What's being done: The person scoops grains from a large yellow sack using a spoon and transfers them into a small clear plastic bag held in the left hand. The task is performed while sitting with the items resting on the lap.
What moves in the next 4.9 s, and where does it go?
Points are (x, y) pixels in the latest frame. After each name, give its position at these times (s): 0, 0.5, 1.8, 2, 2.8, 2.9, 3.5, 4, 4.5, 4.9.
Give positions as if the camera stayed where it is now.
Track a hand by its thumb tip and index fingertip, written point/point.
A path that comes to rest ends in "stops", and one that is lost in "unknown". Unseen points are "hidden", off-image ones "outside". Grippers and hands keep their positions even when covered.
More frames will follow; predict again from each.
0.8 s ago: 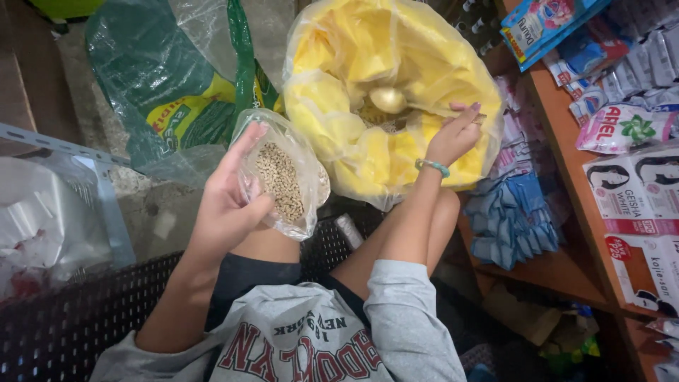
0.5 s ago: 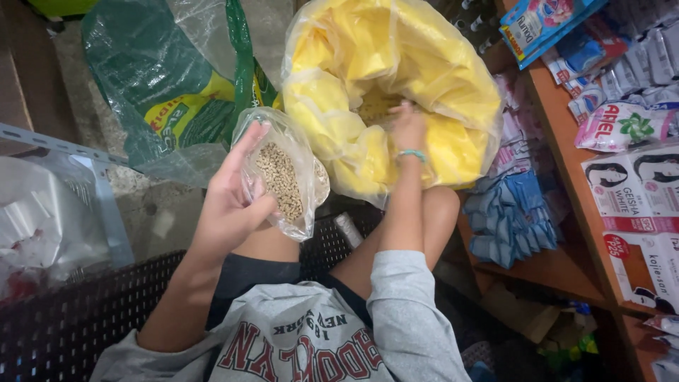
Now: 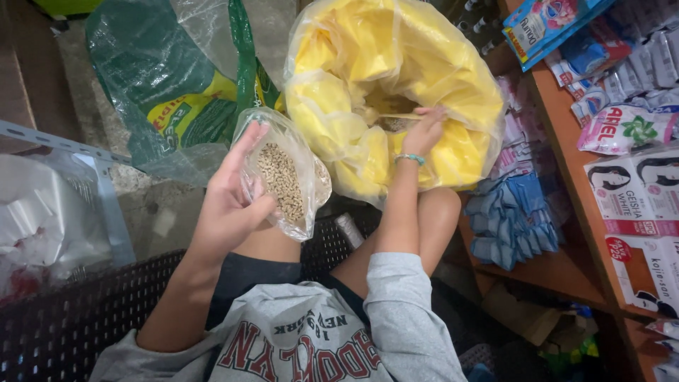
long gold metal spoon: (397, 116) (421, 109) (418, 114) (406, 111) (377, 122) (379, 121) (410, 111) (414, 112) (385, 134) (414, 115)
right hand: (444, 112)/(414, 111) (476, 113)/(449, 116) (487, 142)/(459, 133) (446, 106)/(432, 108) (396, 114)/(380, 114) (407, 114)/(388, 114) (466, 116)/(443, 112) (485, 129)/(462, 121) (458, 164)/(435, 146) (450, 119)/(439, 117)

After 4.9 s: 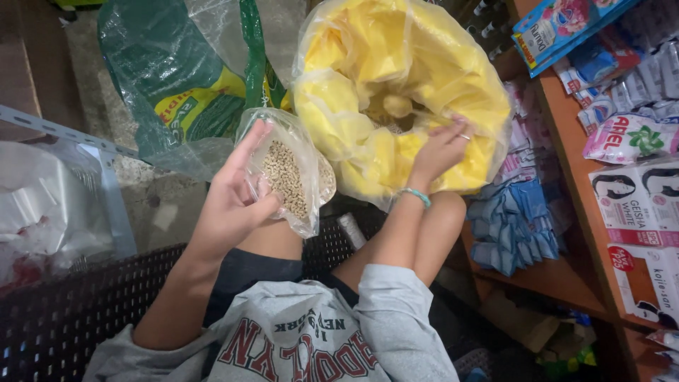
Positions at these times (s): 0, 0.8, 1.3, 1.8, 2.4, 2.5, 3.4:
long gold metal spoon: (424, 117) (399, 127) (423, 115) (447, 124) (389, 160) (407, 143) (391, 129)
right hand: (461, 122)/(450, 120) (436, 128)/(419, 126) (472, 135)/(452, 128) (509, 147)/(487, 139) (488, 200)/(463, 184) (490, 187)/(473, 173) (425, 128)/(410, 126)

